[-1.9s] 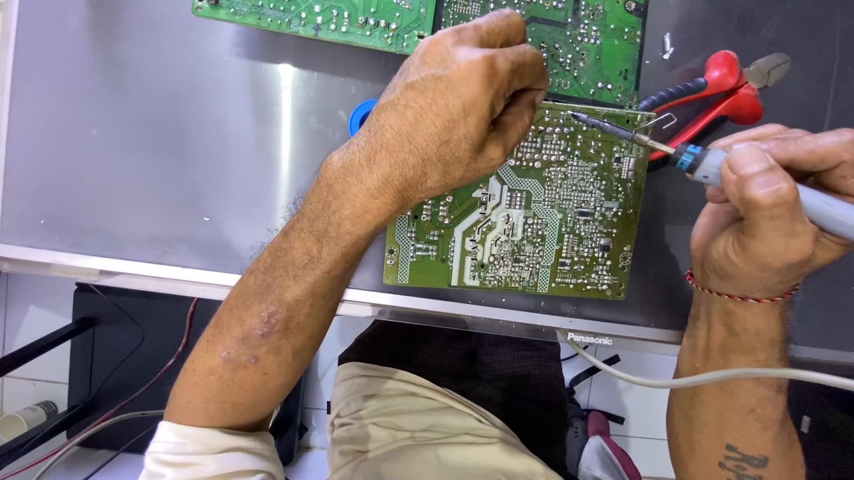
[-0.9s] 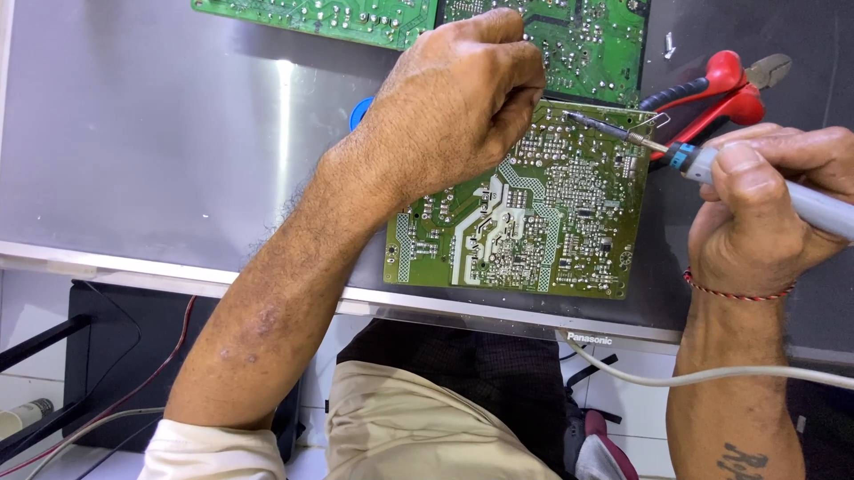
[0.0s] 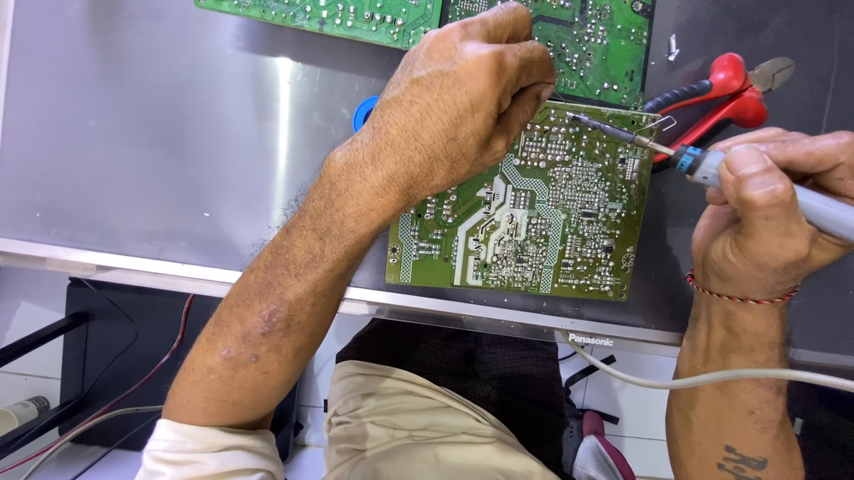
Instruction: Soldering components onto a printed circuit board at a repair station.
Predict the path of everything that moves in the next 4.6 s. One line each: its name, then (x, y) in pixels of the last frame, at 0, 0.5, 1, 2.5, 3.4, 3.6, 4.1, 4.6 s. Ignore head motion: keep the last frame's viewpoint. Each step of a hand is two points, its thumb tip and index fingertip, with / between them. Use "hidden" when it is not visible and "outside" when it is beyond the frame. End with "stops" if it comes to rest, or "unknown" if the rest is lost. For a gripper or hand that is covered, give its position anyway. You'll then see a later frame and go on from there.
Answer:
soldering iron with grey-blue handle: (699, 164) (699, 161) (700, 160) (721, 159) stops
left hand: (544, 84)/(539, 89) (510, 50)/(512, 56) (512, 55)/(511, 66) (496, 73)/(508, 80) stops
right hand: (741, 159)/(757, 184) (741, 157)/(759, 183) (743, 155)/(762, 178) (771, 155)/(780, 176) (762, 152)/(774, 173) (762, 152)/(773, 170) (764, 156)/(775, 171) (763, 158)/(780, 175)

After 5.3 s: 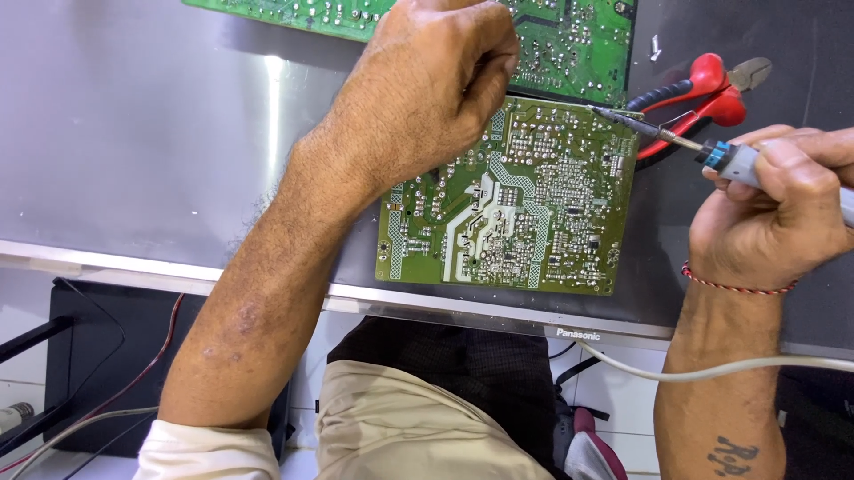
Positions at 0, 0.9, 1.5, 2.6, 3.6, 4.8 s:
soldering iron with grey-blue handle: (730, 160) (724, 153) (670, 144) (649, 139) stops
thin solder wire: hidden (412, 107) (508, 96) (499, 91) stops
left hand: (484, 62)/(495, 74) (399, 116)/(384, 130) (483, 92)/(485, 96) (474, 86)/(473, 92) (474, 81)/(473, 92) (477, 89)/(476, 92)
right hand: (772, 162)/(775, 184) (768, 149)/(766, 158) (710, 138)/(729, 142) (688, 134)/(710, 134) (677, 139)/(705, 139) (689, 136)/(706, 137)

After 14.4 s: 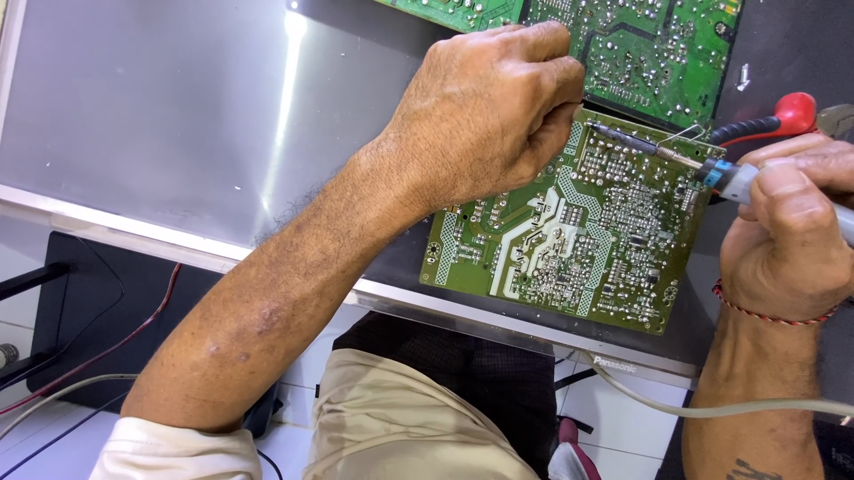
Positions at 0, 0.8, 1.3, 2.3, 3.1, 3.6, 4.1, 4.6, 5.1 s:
soldering iron with grey-blue handle: (727, 179) (732, 178) (722, 178) (728, 178) (725, 178) (759, 180) (732, 177) (722, 177) (720, 178)
left hand: (559, 97)/(550, 108) (558, 99)/(552, 113) (558, 96)/(552, 111) (557, 99)/(551, 106) (556, 94)/(551, 101) (586, 84)/(562, 81) (582, 94)/(573, 90) (591, 101)/(582, 91) (590, 98)/(576, 98)
right hand: (774, 181)/(796, 184) (778, 182)/(793, 186) (770, 181)/(790, 191) (775, 181)/(794, 187) (772, 180)/(794, 183) (807, 186)/(811, 188) (770, 188)/(801, 193) (767, 176)/(789, 185) (767, 183)/(788, 187)

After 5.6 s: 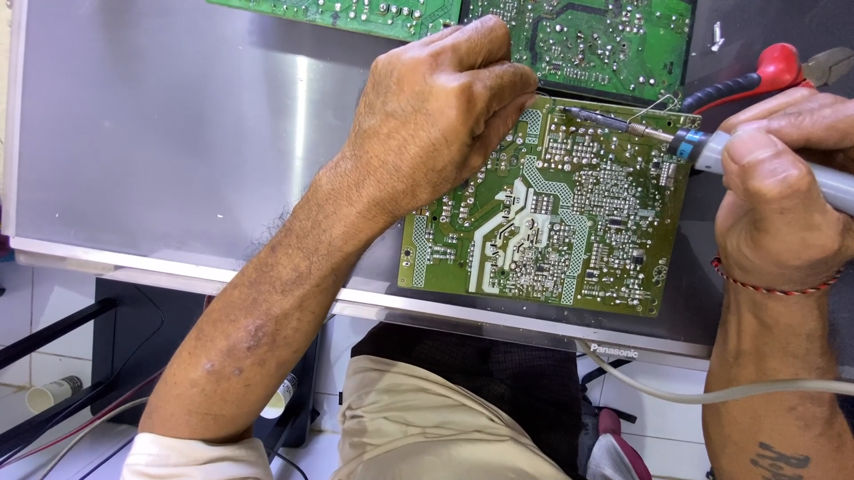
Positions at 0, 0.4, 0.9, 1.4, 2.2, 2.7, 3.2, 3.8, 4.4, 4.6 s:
soldering iron with grey-blue handle: (701, 148) (702, 149) (703, 148) (706, 149) (766, 134) (804, 148) outside (807, 312) (791, 313) (798, 312)
thin solder wire: (546, 93) (545, 94) (542, 94) (544, 90) (527, 29) (521, 47) (533, 5) (531, 57) (454, 92) (468, 88)
left hand: (536, 89)/(520, 91) (535, 89)/(520, 93) (532, 87)/(520, 91) (529, 81)/(515, 90) (496, 39)/(493, 51) (485, 56)/(491, 67) (500, 24)/(489, 36) (505, 63)/(497, 67) (424, 92)/(418, 104) (440, 91)/(437, 109)
right hand: (742, 148)/(770, 148) (743, 149)/(764, 153) (743, 150)/(772, 152) (742, 151)/(777, 156) (813, 137)/(809, 153) outside/(853, 181) outside (840, 341)/(833, 314) (823, 347)/(819, 318) (827, 341)/(821, 316)

